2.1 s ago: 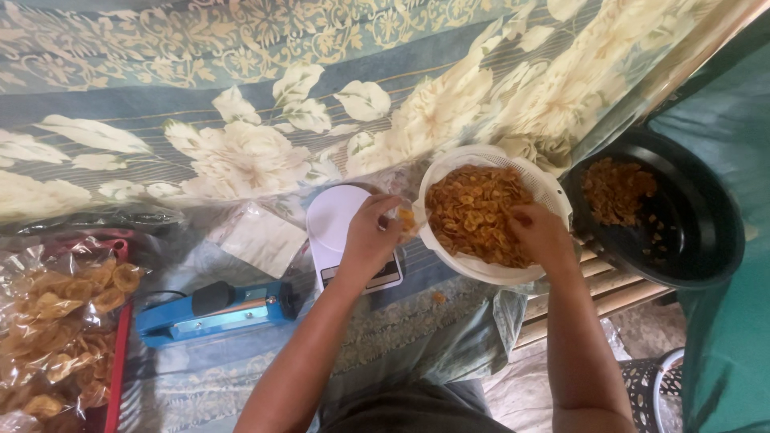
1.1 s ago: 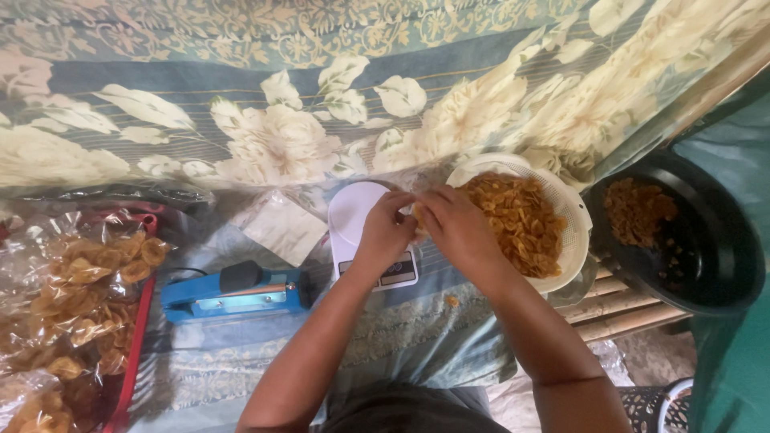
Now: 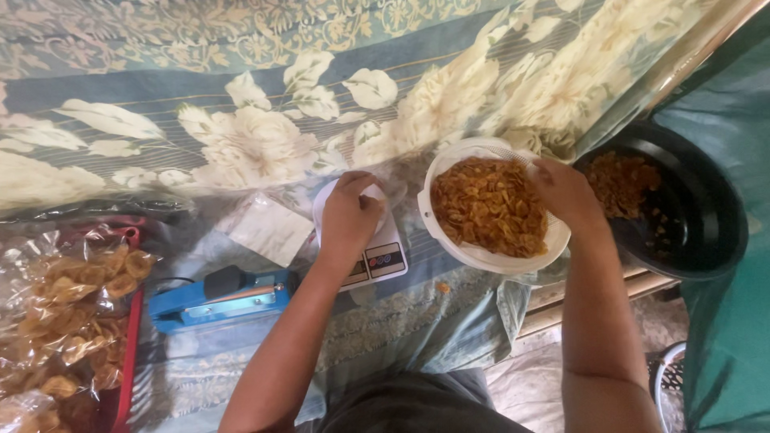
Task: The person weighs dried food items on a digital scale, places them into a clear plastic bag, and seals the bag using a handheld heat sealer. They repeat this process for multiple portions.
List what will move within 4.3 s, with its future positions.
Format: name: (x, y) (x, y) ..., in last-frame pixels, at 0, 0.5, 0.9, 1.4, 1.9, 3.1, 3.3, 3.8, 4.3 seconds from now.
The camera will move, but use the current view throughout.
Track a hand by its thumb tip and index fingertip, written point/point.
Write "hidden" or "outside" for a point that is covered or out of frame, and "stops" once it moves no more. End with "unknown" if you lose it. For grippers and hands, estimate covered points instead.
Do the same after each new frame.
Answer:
small clear plastic bag of dried chips: (384, 209) (392, 206) (395, 209) (394, 209) (399, 197) (387, 197) (388, 203) (390, 209) (391, 213)
left hand: (372, 203)/(375, 185) (380, 200)/(386, 181) (378, 199)/(385, 178) (383, 205)/(387, 181) (393, 206)/(394, 181) (379, 202)/(383, 181) (376, 202)/(382, 180) (377, 204)/(382, 183) (380, 209)/(384, 189)
right hand: (523, 173)/(529, 160) (491, 212)/(495, 189) (499, 207)/(499, 197) (500, 204)/(500, 189) (459, 180)/(458, 166) (402, 192)/(394, 172) (440, 175)/(436, 160) (487, 225)/(486, 213) (487, 205)/(491, 196)

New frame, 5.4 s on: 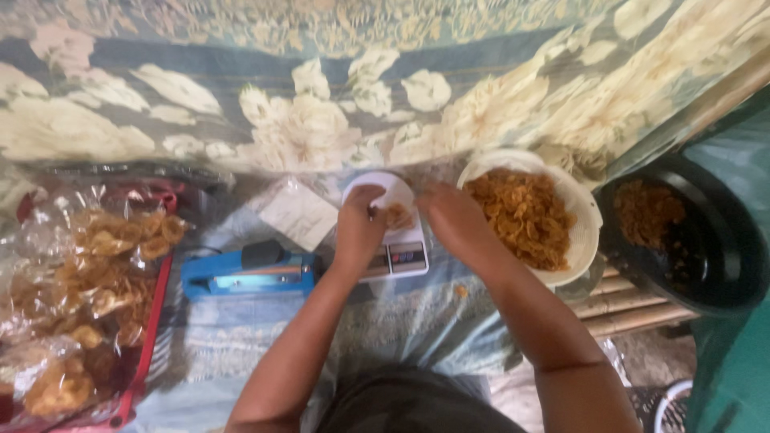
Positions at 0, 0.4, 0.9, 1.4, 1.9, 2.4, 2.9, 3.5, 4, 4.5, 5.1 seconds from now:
small clear plastic bag of dried chips: (396, 216) (380, 192) (383, 203) (384, 201) (377, 198) (377, 198) (377, 198) (401, 210) (413, 215) (411, 206) (406, 209)
left hand: (376, 210)/(383, 190) (369, 208)/(367, 189) (371, 241)/(378, 227) (370, 189)/(359, 196) (352, 181)/(342, 176) (354, 214)/(365, 206) (383, 247)/(392, 225) (390, 205)/(400, 186) (403, 208)/(413, 193) (403, 199)/(412, 183) (396, 202)/(406, 186)
right hand: (425, 208)/(416, 203) (418, 203)/(404, 189) (434, 227)/(418, 215) (394, 225)/(404, 196) (402, 211)/(403, 194) (476, 196)/(478, 180) (541, 218)/(536, 208) (501, 209)/(501, 200) (429, 208)/(427, 198) (516, 229)/(523, 221) (517, 254)/(517, 245)

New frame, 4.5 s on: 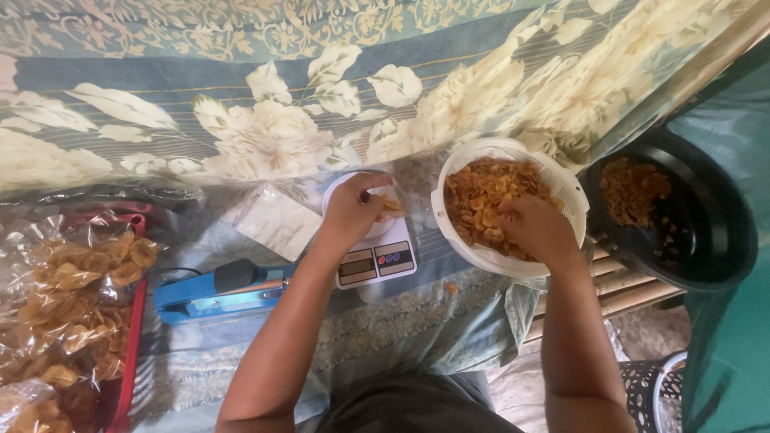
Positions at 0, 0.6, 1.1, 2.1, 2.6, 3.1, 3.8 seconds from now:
small clear plastic bag of dried chips: (387, 206) (382, 209) (382, 208) (371, 194) (357, 187) (351, 204) (357, 203)
left hand: (378, 199)/(386, 182) (372, 202)/(380, 184) (373, 204)/(384, 186) (358, 189)/(373, 172) (340, 189)/(352, 174) (344, 222)/(357, 210) (341, 224)/(354, 209)
right hand: (497, 217)/(504, 209) (501, 243)/(501, 233) (499, 240)/(509, 235) (384, 191)/(381, 183) (384, 183)/(376, 174) (401, 223)/(388, 220) (517, 177)/(511, 166)

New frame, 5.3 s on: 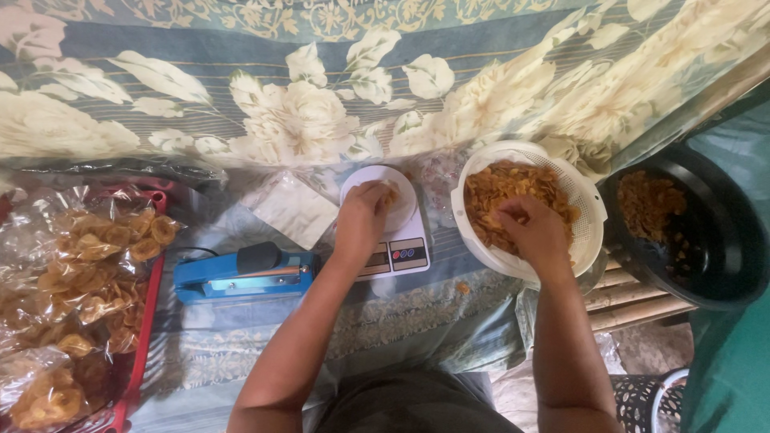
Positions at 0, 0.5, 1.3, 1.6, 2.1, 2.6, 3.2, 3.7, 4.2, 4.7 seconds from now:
left hand: (383, 201)/(387, 190) (384, 195)/(391, 181) (384, 189)/(387, 177) (373, 202)/(386, 198) (367, 214)/(377, 210) (364, 239)/(379, 226) (368, 242)/(389, 222) (370, 241)/(390, 217) (366, 240)/(385, 214) (354, 235)/(366, 214)
right hand: (497, 216)/(502, 209) (414, 197)/(408, 187) (421, 187)/(418, 186) (422, 210)/(405, 206) (467, 194)/(462, 183) (499, 188)/(496, 177) (494, 204)/(494, 196) (509, 209)/(501, 204) (513, 210)/(513, 204) (409, 201)/(407, 188)

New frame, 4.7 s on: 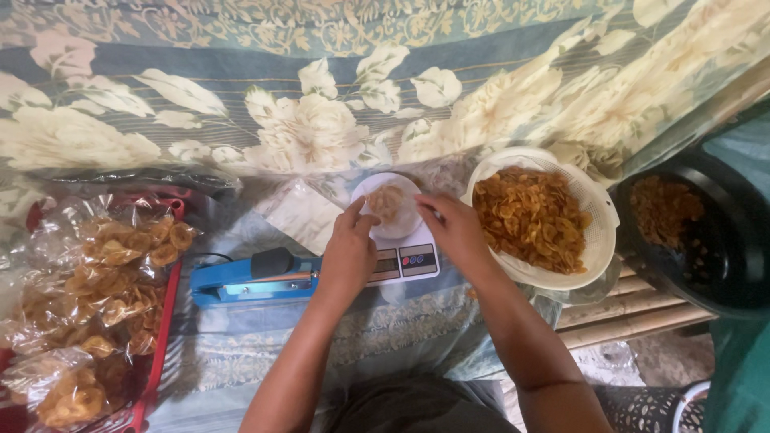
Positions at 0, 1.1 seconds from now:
left hand: (365, 242)/(376, 222) (386, 245)/(395, 234)
right hand: (419, 209)/(416, 196) (426, 249)/(407, 221)

